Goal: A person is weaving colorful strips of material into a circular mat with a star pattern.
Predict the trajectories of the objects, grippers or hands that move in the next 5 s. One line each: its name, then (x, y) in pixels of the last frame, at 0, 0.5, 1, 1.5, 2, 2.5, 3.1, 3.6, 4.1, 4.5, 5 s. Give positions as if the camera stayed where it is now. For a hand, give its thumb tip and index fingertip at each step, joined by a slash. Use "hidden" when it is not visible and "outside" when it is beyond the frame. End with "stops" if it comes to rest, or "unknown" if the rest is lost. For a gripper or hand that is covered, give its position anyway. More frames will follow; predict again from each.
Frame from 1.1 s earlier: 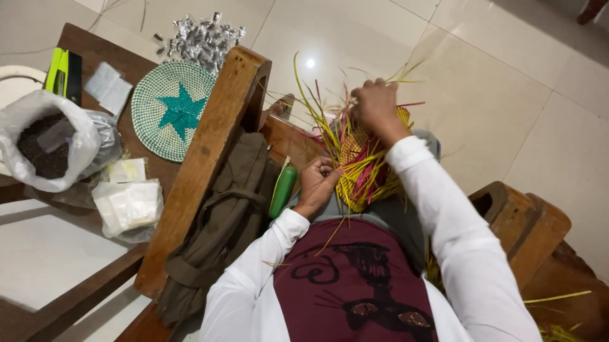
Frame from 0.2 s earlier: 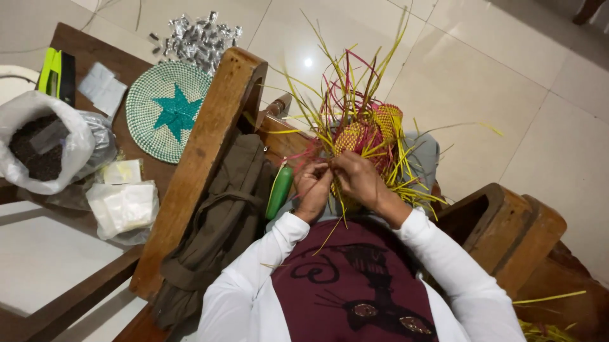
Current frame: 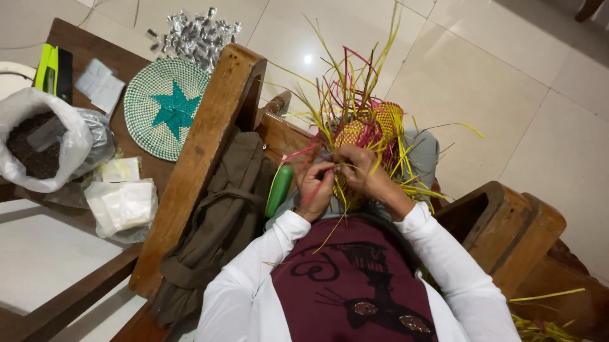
left hand: (332, 169)/(333, 164) (328, 153)/(328, 161) (330, 167)/(331, 169) (329, 166)/(330, 173) (325, 162)/(325, 165) (335, 158)/(336, 161) (332, 161)/(337, 162) (332, 163)/(335, 158) (331, 164)/(336, 161) (330, 158)/(335, 161) (336, 166)/(343, 167)
right hand: (336, 165)/(336, 163) (329, 172)/(329, 173) (349, 172)/(337, 162) (331, 171)/(333, 171) (325, 166)/(329, 165) (348, 152)/(355, 156) (342, 157)/(338, 157) (339, 173)/(338, 160) (341, 166)/(337, 169) (348, 181)/(347, 178) (343, 153)/(339, 159)

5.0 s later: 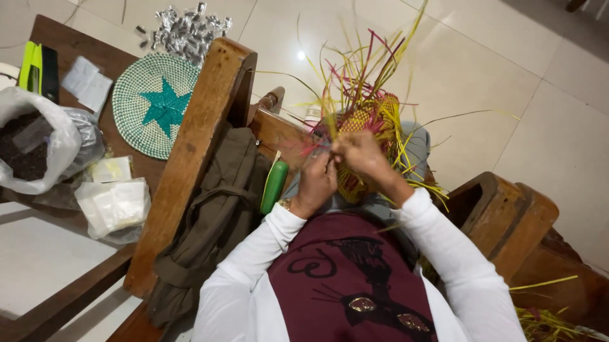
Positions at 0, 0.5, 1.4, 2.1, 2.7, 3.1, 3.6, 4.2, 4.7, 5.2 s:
yellow and pink woven piece with loose strips: (363, 136) (362, 136) (360, 125) (370, 119) (366, 122) stops
left hand: (330, 161)/(337, 161) (330, 156)/(329, 155) (327, 151)/(336, 142) (342, 156)/(339, 157) (342, 142)/(339, 143) (341, 142)/(331, 149) (336, 143)/(334, 144) (331, 138)/(325, 148) (332, 146)/(332, 147) (328, 141)/(332, 149)
right hand: (337, 148)/(332, 153) (333, 153)/(333, 151) (341, 162)/(351, 153) (324, 135)/(321, 142) (341, 144)/(341, 138) (349, 152)/(350, 158) (344, 144)/(338, 135) (323, 169)/(325, 174) (340, 147)/(334, 141) (342, 150)/(339, 155)

